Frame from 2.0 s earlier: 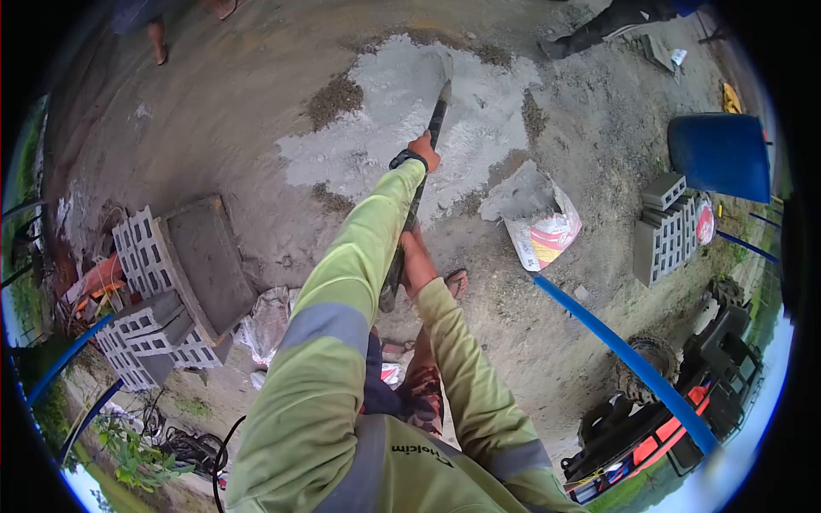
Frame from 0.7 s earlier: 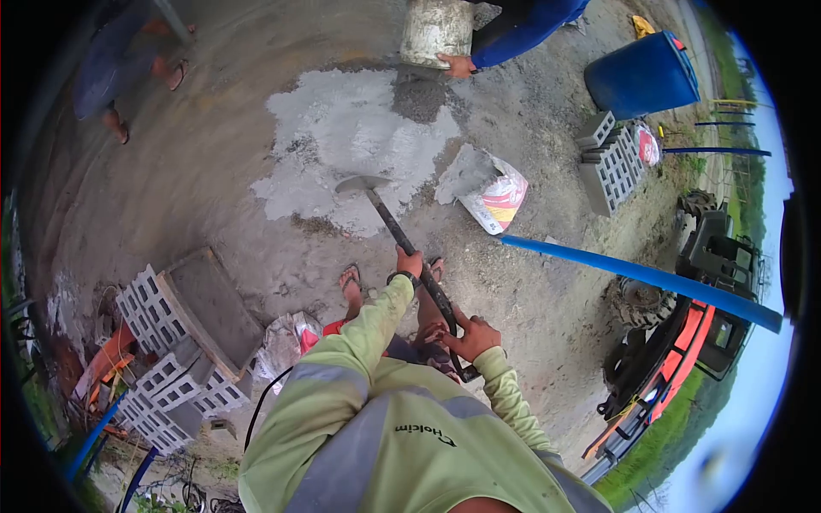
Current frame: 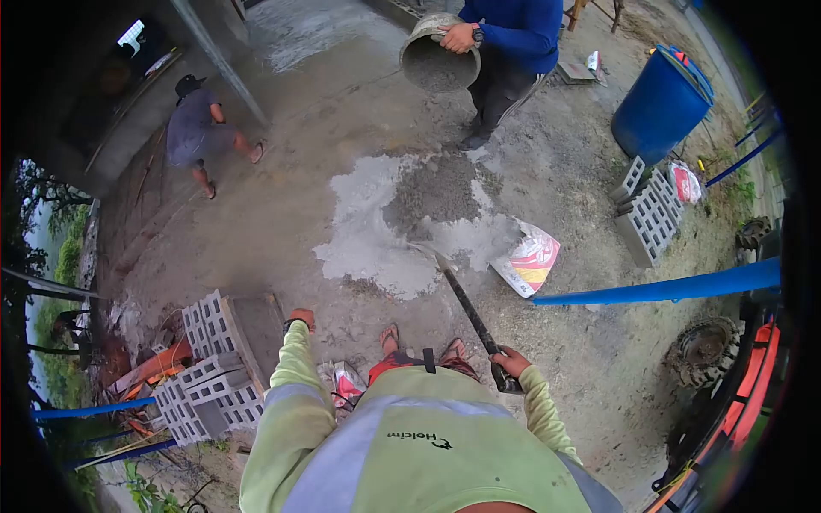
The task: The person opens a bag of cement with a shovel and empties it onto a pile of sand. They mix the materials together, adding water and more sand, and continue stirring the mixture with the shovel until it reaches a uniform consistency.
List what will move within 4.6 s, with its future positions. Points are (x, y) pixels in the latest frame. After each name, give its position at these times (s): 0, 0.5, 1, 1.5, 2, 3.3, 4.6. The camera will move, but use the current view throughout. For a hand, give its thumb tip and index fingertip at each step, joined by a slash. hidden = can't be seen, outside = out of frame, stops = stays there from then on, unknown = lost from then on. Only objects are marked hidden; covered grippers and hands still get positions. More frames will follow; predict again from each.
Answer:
shovel with black D-handle: (464, 303) (468, 295) (474, 297) (474, 297) (453, 281) (420, 257) (458, 207)
left hand: (310, 312)/(314, 314) (337, 331)/(336, 327) (340, 346)/(340, 344) (353, 328)/(354, 325) (354, 303)/(355, 301) (430, 265)/(436, 276) (458, 197)/(455, 199)
right hand: (492, 356)/(496, 348) (494, 326)/(494, 338) (491, 326)/(494, 335) (488, 320)/(489, 330) (464, 295)/(463, 309) (410, 306)/(427, 311) (492, 275)/(486, 284)

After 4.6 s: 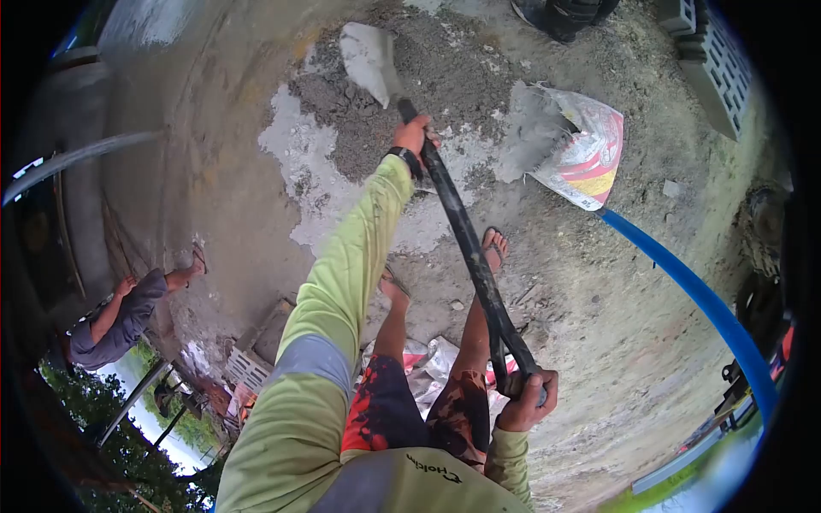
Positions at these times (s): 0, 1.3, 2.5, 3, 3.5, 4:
shovel with black D-handle: (437, 173) (520, 155) (593, 191) (527, 289) (392, 288) (522, 222)
left hand: (432, 117)/(428, 122) (542, 160)/(528, 158) (582, 150)/(577, 154) (517, 234)/(516, 244) (398, 234)/(396, 237) (533, 188)/(520, 181)
right hand: (543, 375)/(533, 382) (662, 421)/(641, 428) (687, 424)/(676, 418) (631, 483)/(628, 477) (506, 460)/(504, 463) (583, 423)/(558, 431)

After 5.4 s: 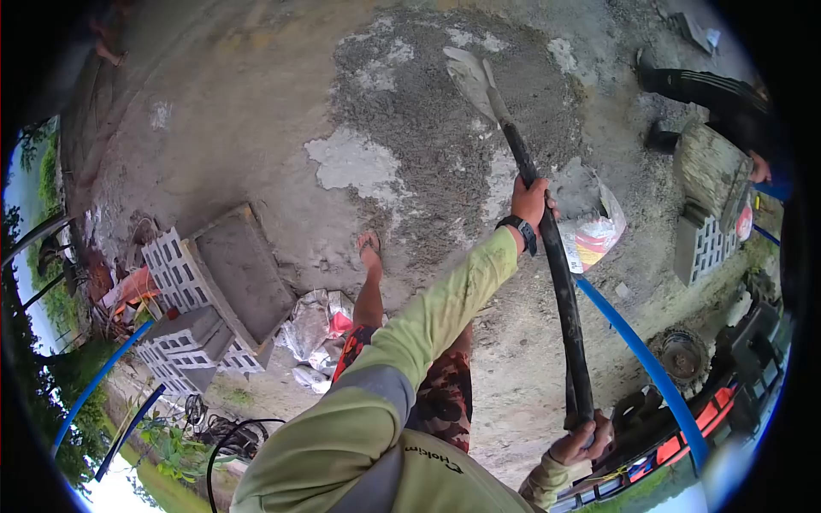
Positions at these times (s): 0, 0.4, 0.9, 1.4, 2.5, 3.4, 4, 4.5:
shovel with black D-handle: (539, 205) (483, 266) (476, 324) (483, 353) (568, 311) (612, 306) (634, 380) (612, 371)
left hand: (542, 180)/(536, 182) (478, 209)/(477, 215) (470, 280)/(469, 290) (467, 277)/(467, 285) (560, 288)/(558, 289) (581, 322)/(574, 308) (630, 349)/(621, 333) (267, 301)/(262, 284)
right hand: (590, 419)/(588, 412) (529, 461)/(535, 465) outside (549, 478)/(551, 481) (612, 392)/(610, 390) (599, 412)/(591, 405) (622, 456)/(629, 443) (698, 384)/(689, 366)

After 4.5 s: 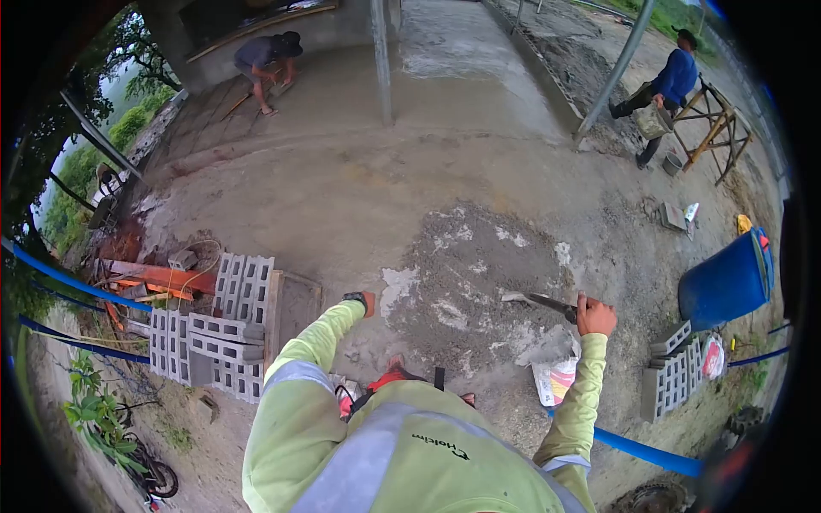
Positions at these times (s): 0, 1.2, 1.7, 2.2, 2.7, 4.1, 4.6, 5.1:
left hand: (371, 310)/(369, 303) (338, 331)/(340, 332) (337, 338)/(339, 337) stops
right hand: (582, 294)/(586, 307) (596, 270)/(597, 285) stops

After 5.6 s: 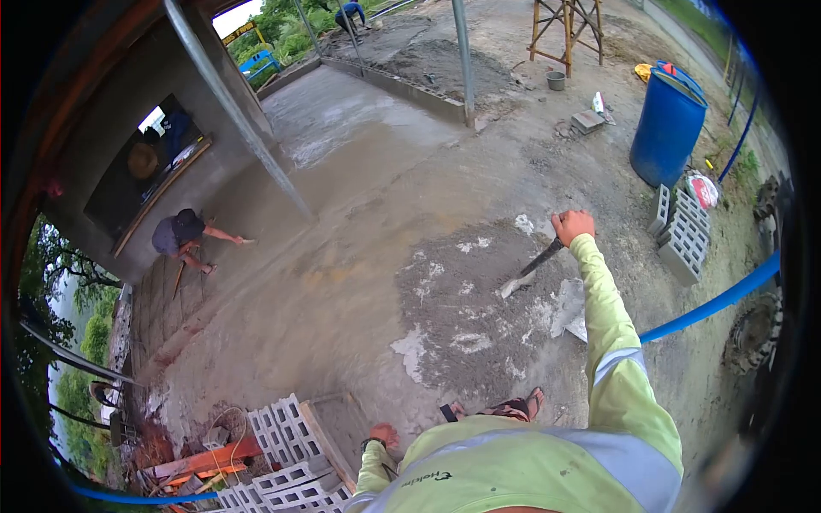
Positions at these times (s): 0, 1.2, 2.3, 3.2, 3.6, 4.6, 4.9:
shovel with black D-handle: (539, 260) (526, 273) (536, 262) (554, 262) stops

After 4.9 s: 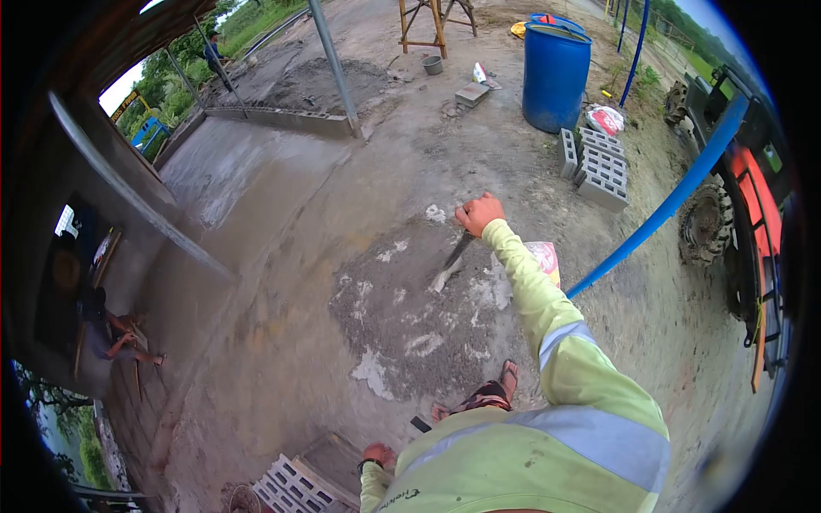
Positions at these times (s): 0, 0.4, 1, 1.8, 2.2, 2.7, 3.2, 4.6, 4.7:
shovel with black D-handle: (458, 251) (451, 253) (479, 253) (480, 256) (477, 255) (446, 261) stops

